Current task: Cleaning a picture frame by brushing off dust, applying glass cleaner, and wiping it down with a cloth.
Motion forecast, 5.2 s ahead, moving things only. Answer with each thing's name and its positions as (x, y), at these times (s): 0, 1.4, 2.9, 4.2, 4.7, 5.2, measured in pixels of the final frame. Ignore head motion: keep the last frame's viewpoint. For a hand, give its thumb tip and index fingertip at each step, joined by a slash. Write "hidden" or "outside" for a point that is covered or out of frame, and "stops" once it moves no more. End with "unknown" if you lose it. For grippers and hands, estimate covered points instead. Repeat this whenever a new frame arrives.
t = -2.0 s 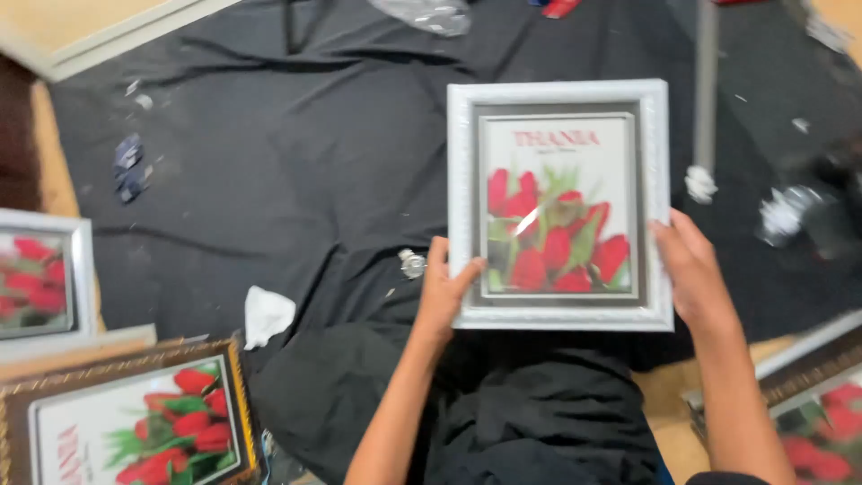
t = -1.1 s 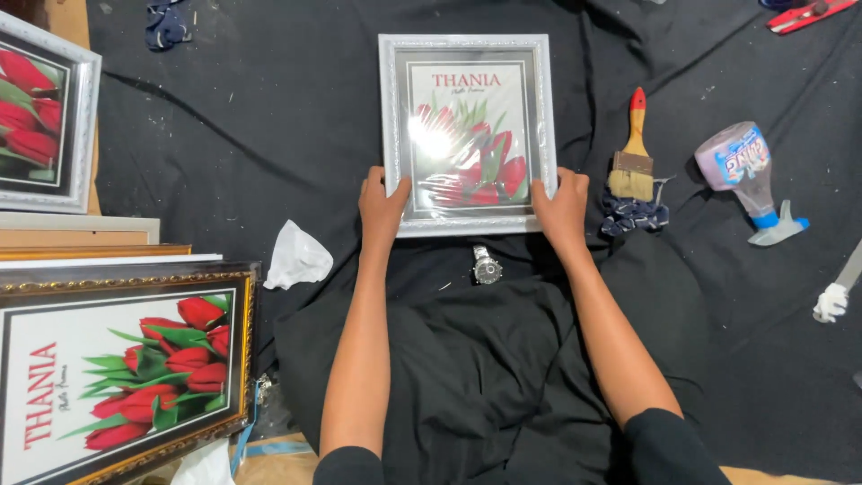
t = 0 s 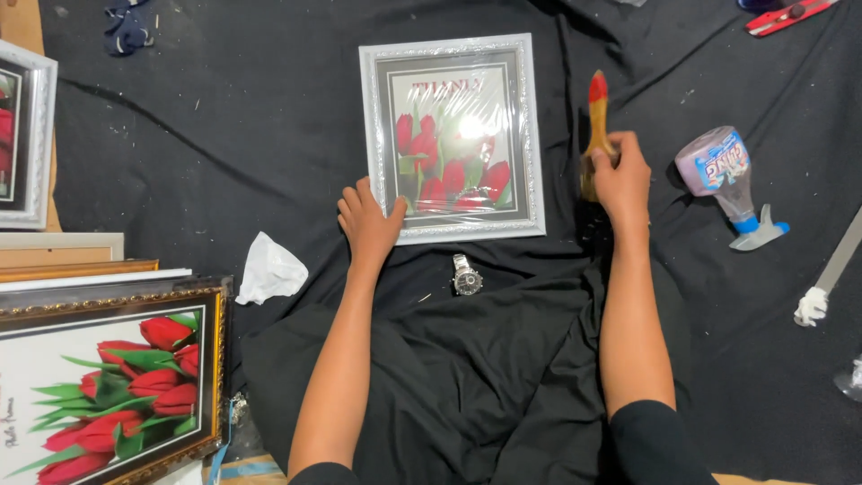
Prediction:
wooden paintbrush with red tip: (598, 141) (447, 219) (417, 176) (470, 221) (470, 211) (475, 212)
left hand: (398, 199)/(371, 185) (383, 190)/(372, 184) (428, 185)/(421, 174) (490, 225)/(484, 214) (489, 215)/(483, 202) (493, 214)/(490, 198)
right hand: (600, 148)/(609, 140) (450, 234)/(425, 221) (511, 214)/(544, 187) (541, 216)/(549, 204) stops

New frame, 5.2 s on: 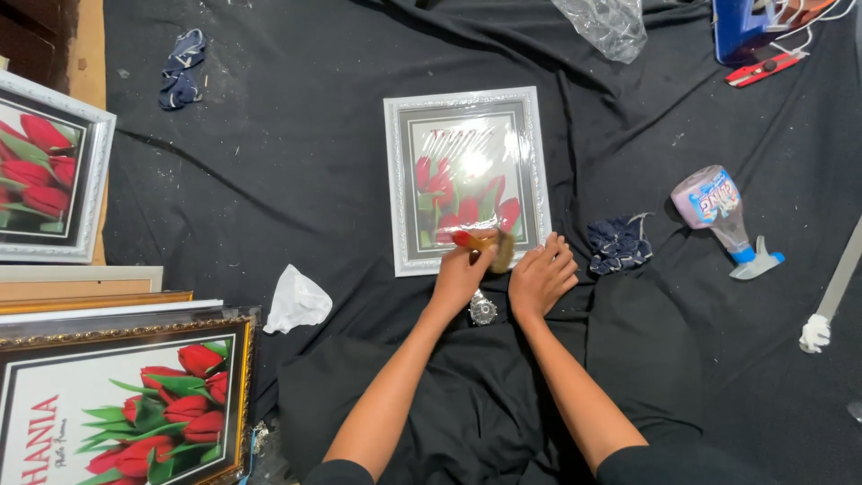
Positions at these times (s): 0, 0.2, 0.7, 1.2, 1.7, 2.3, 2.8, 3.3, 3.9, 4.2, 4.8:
wooden paintbrush with red tip: (485, 245) (381, 210) (388, 216) (507, 221) (514, 190) (500, 177) (421, 139) (425, 109) (479, 92) (529, 113) (545, 168)
left hand: (501, 247)/(498, 233) (386, 204)/(381, 196) (396, 209)/(398, 204) (521, 217)/(518, 222) (536, 182)/(530, 189) (507, 183)/(513, 170) (423, 149)/(429, 138) (427, 110)/(425, 106) (489, 99)/(504, 91) (544, 112)/(533, 110) (570, 175)/(556, 175)

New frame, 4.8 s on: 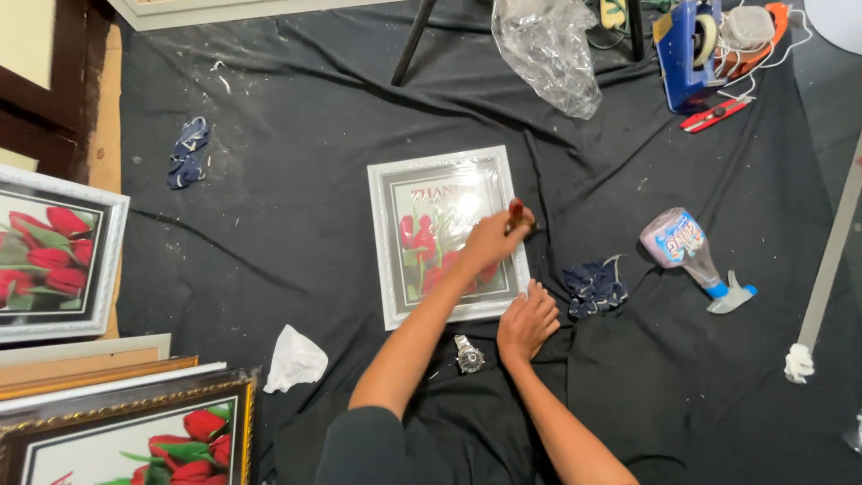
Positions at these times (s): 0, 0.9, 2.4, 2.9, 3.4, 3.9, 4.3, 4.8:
wooden paintbrush with red tip: (516, 220) (381, 284) (508, 270) (381, 295) (353, 174) (505, 151) (506, 251) (355, 280)
left hand: (538, 226)/(527, 225) (382, 286)/(377, 277) (528, 283)/(521, 274) (394, 299)/(384, 293) (358, 170)/(354, 167) (510, 157)/(509, 151) (521, 262)/(517, 254) (366, 281)/(357, 275)
right hand: (527, 293)/(533, 283) (523, 295)/(533, 289) (552, 301)/(548, 289) (520, 299)/(531, 290) (511, 298)/(532, 285) (516, 298)/(533, 285) (536, 299)/(532, 288) (517, 296)/(528, 289)

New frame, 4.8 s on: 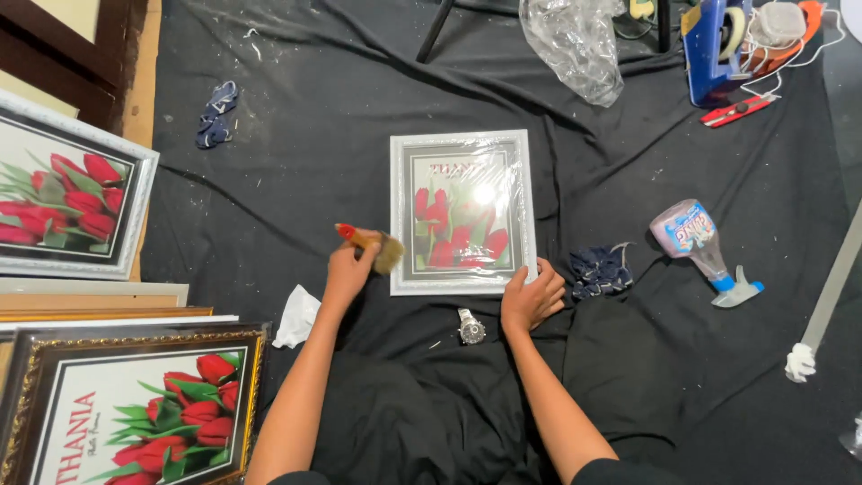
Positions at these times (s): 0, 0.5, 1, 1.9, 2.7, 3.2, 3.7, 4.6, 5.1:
wooden paintbrush with red tip: (370, 244) (515, 212) (460, 126) (563, 189) stops
glass cleaner spray bottle: (696, 247) (696, 247) (696, 247) (696, 247) (684, 232) (599, 230) (518, 259) (540, 237) (653, 196)
left hand: (381, 243)/(372, 238) (533, 216)/(528, 211) (461, 134)/(467, 123) (436, 226)/(408, 219) (403, 261)/(381, 255) (404, 265)/(383, 263) stops
right hand: (527, 272)/(539, 265) (522, 269)/(539, 263) (523, 266)/(541, 262) (525, 263)/(537, 264) (714, 233)/(721, 244) (615, 182)/(620, 168) (501, 230)/(504, 230) (510, 214)/(513, 217) (647, 176)/(668, 173)

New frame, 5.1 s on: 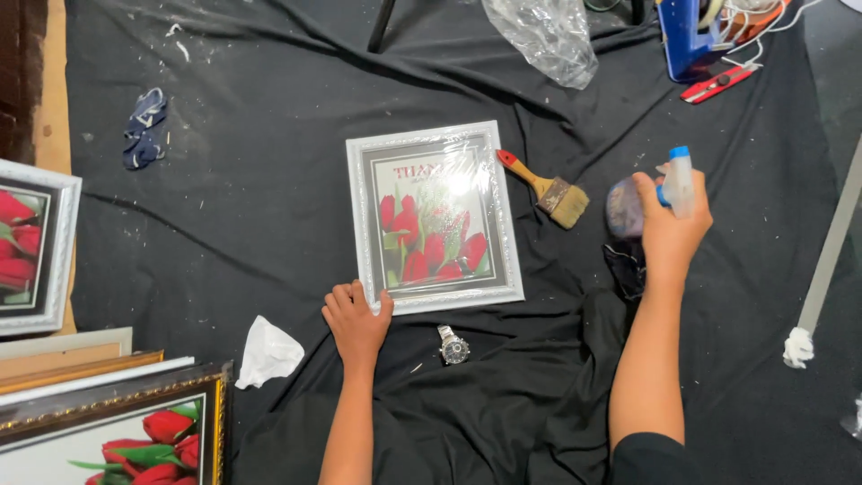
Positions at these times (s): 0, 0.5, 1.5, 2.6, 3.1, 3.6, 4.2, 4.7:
dark navy cloth rag: (626, 269) (626, 269) (415, 279) (404, 266) (393, 267) (403, 259) (407, 261) (424, 240)
right hand: (640, 175)/(663, 170) (629, 191)/(683, 186) (434, 291)/(415, 272) (411, 278)/(404, 274) (428, 255)/(425, 247) (429, 271)/(413, 263) (421, 263)/(416, 257) (440, 247)/(433, 240)

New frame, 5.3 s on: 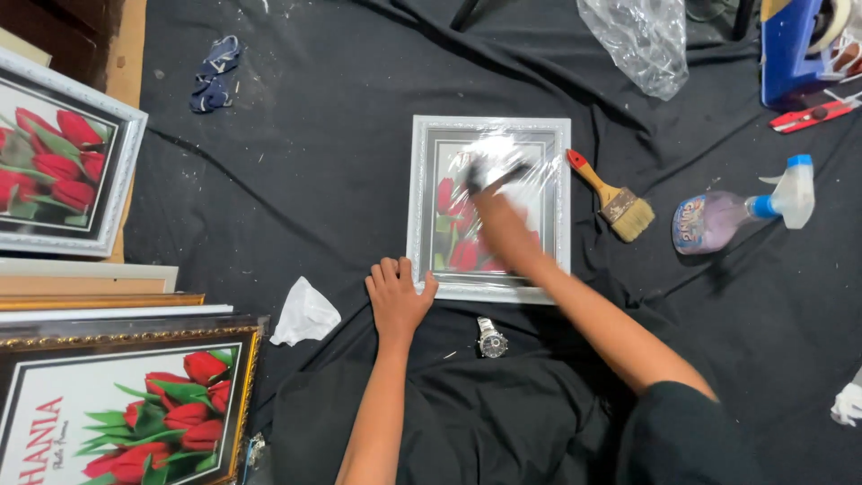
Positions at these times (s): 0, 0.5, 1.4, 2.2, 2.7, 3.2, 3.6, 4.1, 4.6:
dark navy cloth rag: (490, 178) (461, 179) (441, 129) (478, 243) (424, 259) (479, 277) (520, 272) (519, 284) (549, 154)
left hand: (427, 274)/(405, 270) (426, 274)/(403, 268) (425, 274)/(401, 266) (417, 272)/(411, 262) (396, 252)/(403, 239) (416, 255)/(403, 224) (418, 256)/(404, 226) (430, 244)/(401, 219) (422, 239)/(404, 216)
right hand: (488, 227)/(478, 208) (478, 172)/(510, 166) (444, 129)/(448, 110) (487, 261)/(484, 245) (426, 290)/(424, 278) (456, 287)/(460, 286) (529, 300)/(528, 281) (546, 306)/(530, 292) (570, 155)/(566, 142)

